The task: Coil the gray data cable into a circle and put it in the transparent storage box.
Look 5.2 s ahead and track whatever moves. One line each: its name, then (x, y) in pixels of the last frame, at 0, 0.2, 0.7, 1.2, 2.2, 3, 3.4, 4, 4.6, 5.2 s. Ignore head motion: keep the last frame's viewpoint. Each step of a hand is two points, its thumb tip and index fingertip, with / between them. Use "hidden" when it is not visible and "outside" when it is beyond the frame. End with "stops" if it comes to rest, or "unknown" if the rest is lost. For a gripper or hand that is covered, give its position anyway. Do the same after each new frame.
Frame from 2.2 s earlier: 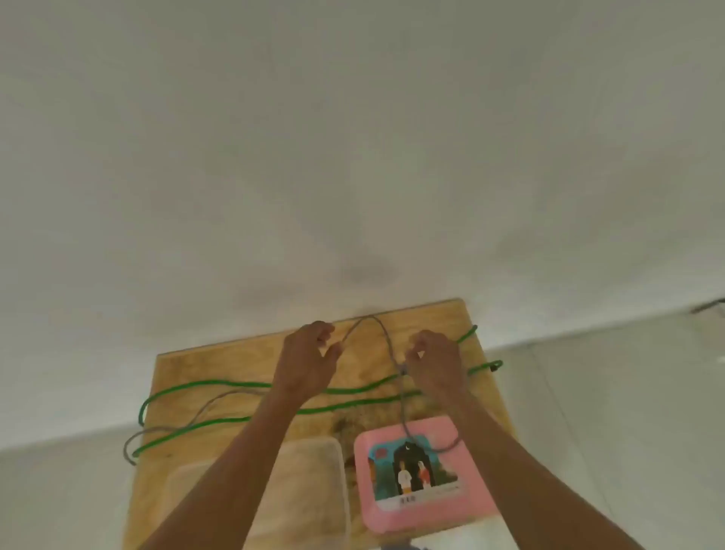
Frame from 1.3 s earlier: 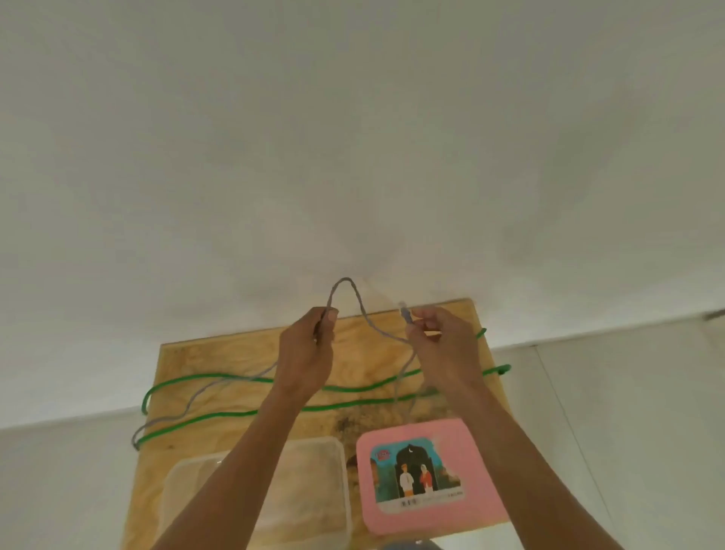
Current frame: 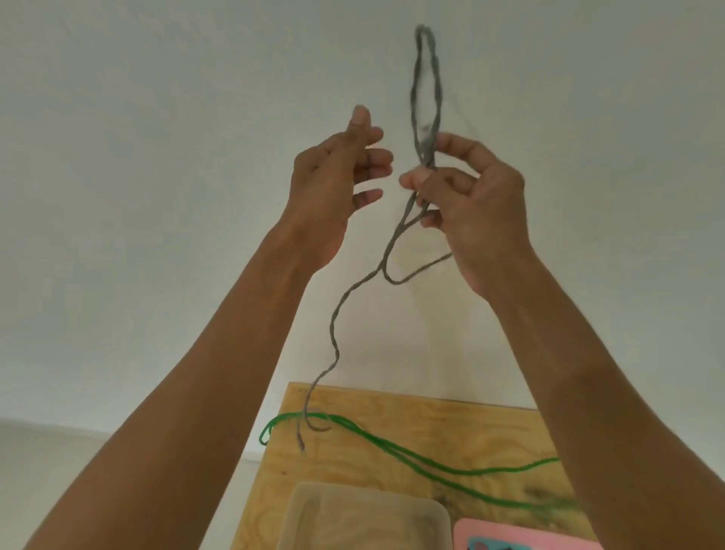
gray data cable: (391, 244) (420, 209) (424, 260) (381, 228) (402, 285) (376, 256) (386, 254) (422, 349) (472, 267) (405, 263)
left hand: (361, 117)/(382, 142) (404, 206)/(423, 234) (414, 271)/(415, 274) (380, 252)/(382, 256) (414, 213)/(424, 210) (392, 199)/(427, 224) (392, 189)/(425, 194) (392, 199)/(406, 205) (429, 194)/(456, 238) (404, 207)/(420, 231)
right hand: (412, 173)/(426, 143) (449, 113)/(463, 90) (437, 220)/(441, 220) (452, 251)/(453, 245) (417, 237)/(426, 213) (401, 208)/(405, 208) (390, 255)/(381, 276) (410, 274)/(398, 265) (415, 194)/(411, 204) (415, 266)/(419, 279)

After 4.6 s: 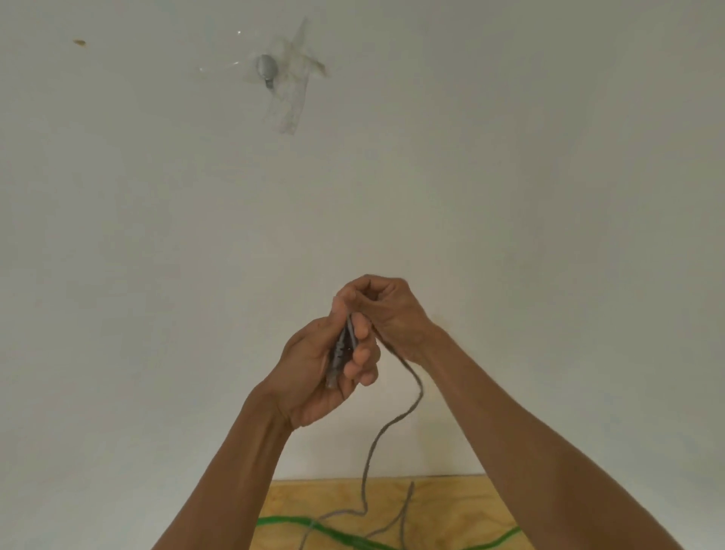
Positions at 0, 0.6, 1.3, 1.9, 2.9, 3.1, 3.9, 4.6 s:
gray data cable: (391, 352) (340, 352) (354, 340) (343, 341) (367, 362) (363, 358) (365, 377) (352, 365)
left hand: (346, 299)/(368, 334) (335, 304)/(352, 321) (360, 310)/(387, 313) (343, 293)/(371, 332) (377, 327)/(394, 346) (373, 334)/(393, 337) (370, 332)/(397, 363) (349, 314)/(382, 362)
right hand: (340, 294)/(339, 302) (346, 355)/(351, 366) (354, 356)/(358, 375) (344, 348)/(342, 361) (358, 321)/(352, 332) (376, 356)/(369, 368) (364, 327)/(361, 335) (365, 351)/(355, 347)

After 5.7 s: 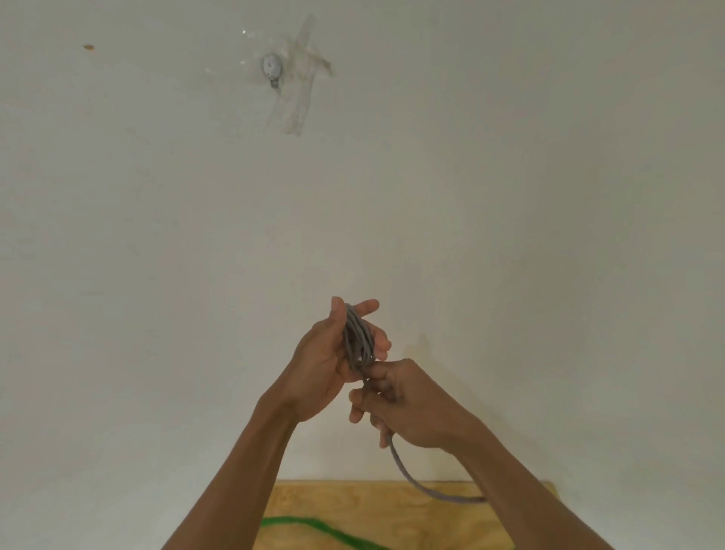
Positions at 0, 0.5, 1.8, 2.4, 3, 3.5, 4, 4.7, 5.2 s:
gray data cable: (358, 340) (359, 366) (348, 364) (350, 354) (340, 331) (339, 332) (351, 359) (361, 348) (368, 354)
left hand: (341, 300)/(380, 305) (353, 320)/(393, 360) (367, 358)/(364, 409) (333, 317)/(356, 388) (366, 318)/(356, 363) (372, 315)/(359, 362) (332, 317)/(353, 381) (354, 315)/(357, 370) (363, 325)/(367, 350)
right hand: (353, 392)/(345, 383) (363, 321)/(359, 317) (386, 370)/(370, 372) (361, 332)/(340, 345) (362, 317)/(346, 325) (365, 320)/(350, 326) (365, 332)/(349, 364) (363, 330)/(354, 350) (378, 323)/(365, 332)

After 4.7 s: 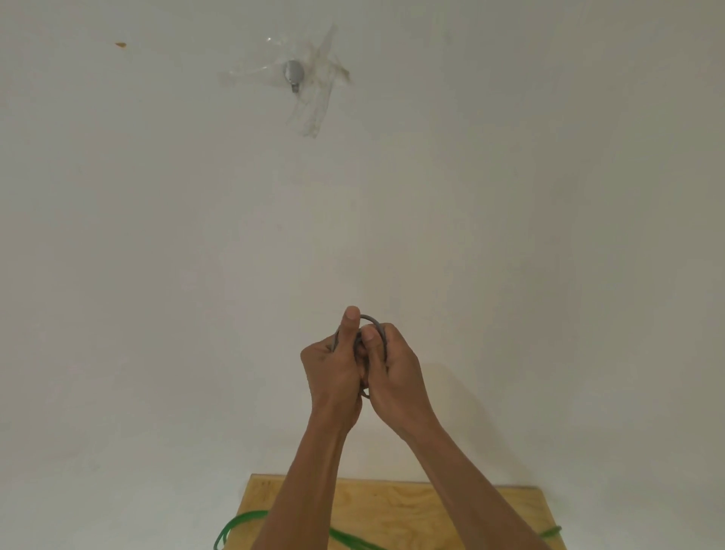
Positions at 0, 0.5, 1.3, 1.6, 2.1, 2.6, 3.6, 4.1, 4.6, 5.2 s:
gray data cable: (365, 344) (370, 350) (357, 362) (353, 361) (362, 356) (358, 356) (336, 352) (357, 369) (351, 354) (341, 360)
left hand: (359, 312)/(359, 364) (368, 322)/(369, 346) (351, 339)/(345, 353) (343, 335)/(344, 349) (350, 333)/(349, 354) (345, 333)/(347, 347) (322, 336)/(338, 336) (345, 342)/(354, 352) (334, 332)/(340, 340) (323, 340)/(337, 342)
right hand: (367, 327)/(357, 346) (381, 321)/(368, 329) (345, 306)/(341, 283) (382, 295)/(380, 291) (373, 311)/(369, 310) (372, 314)/(354, 335) (339, 364)/(328, 357) (397, 300)/(408, 295) (348, 356)/(344, 365) (341, 358)/(333, 369)

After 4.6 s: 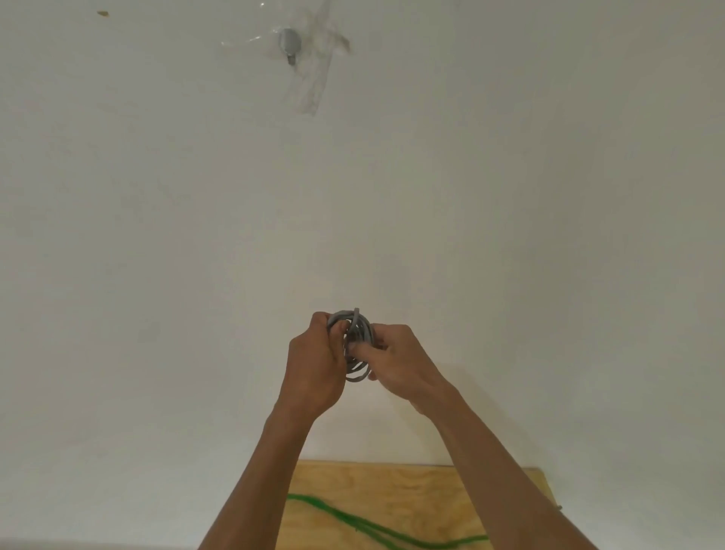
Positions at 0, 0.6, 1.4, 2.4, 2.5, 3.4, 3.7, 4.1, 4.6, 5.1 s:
gray data cable: (353, 340) (342, 347) (327, 340) (314, 353) (308, 352) (289, 383) (278, 416) (291, 463) outside outside
left hand: (336, 318)/(342, 326) (325, 326)/(339, 328) (314, 327)/(321, 336) (299, 334)/(308, 337) (291, 331)/(303, 335) (278, 360)/(299, 363) (270, 393)/(285, 414) (293, 454)/(299, 452) (301, 537)/(317, 547) outside
right hand: (350, 342)/(347, 351) (343, 345)/(336, 356) (339, 345)/(338, 345) (348, 364)/(338, 356) (341, 360)/(336, 361) (306, 401)/(310, 393) (303, 422)/(306, 422) (321, 464)/(325, 460) outside/(345, 547) outside

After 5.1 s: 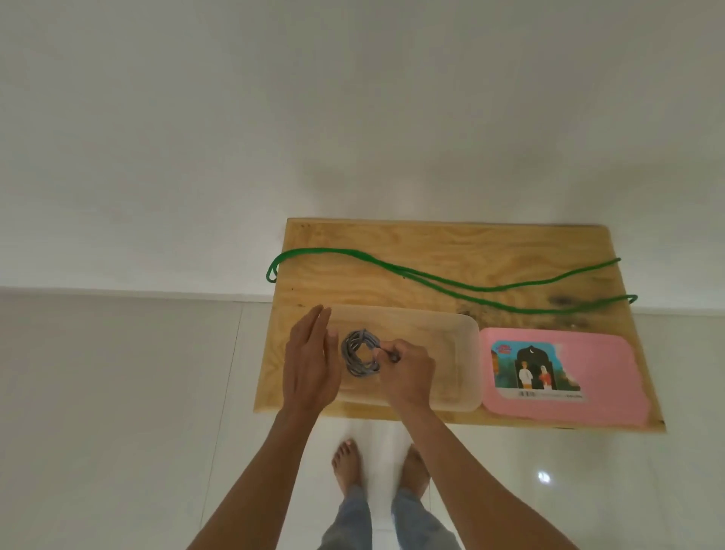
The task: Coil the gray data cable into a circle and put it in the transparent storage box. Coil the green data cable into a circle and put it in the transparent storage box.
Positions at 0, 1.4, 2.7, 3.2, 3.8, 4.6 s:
gray data cable: (361, 353) (342, 345) hidden hidden (340, 345) (340, 345)
green data cable: (447, 281) (447, 281) (453, 280) (448, 261) (411, 130) hidden
left hand: (331, 328)/(327, 310) (319, 332)/(312, 305) (399, 264)/(407, 257) (389, 257)/(398, 250) (337, 134)/(340, 141) outside
right hand: (376, 353)/(376, 352) (341, 350)/(364, 322) (504, 287)/(486, 280) (507, 268)/(489, 252) (477, 149)/(470, 135) (406, 73)/(422, 44)

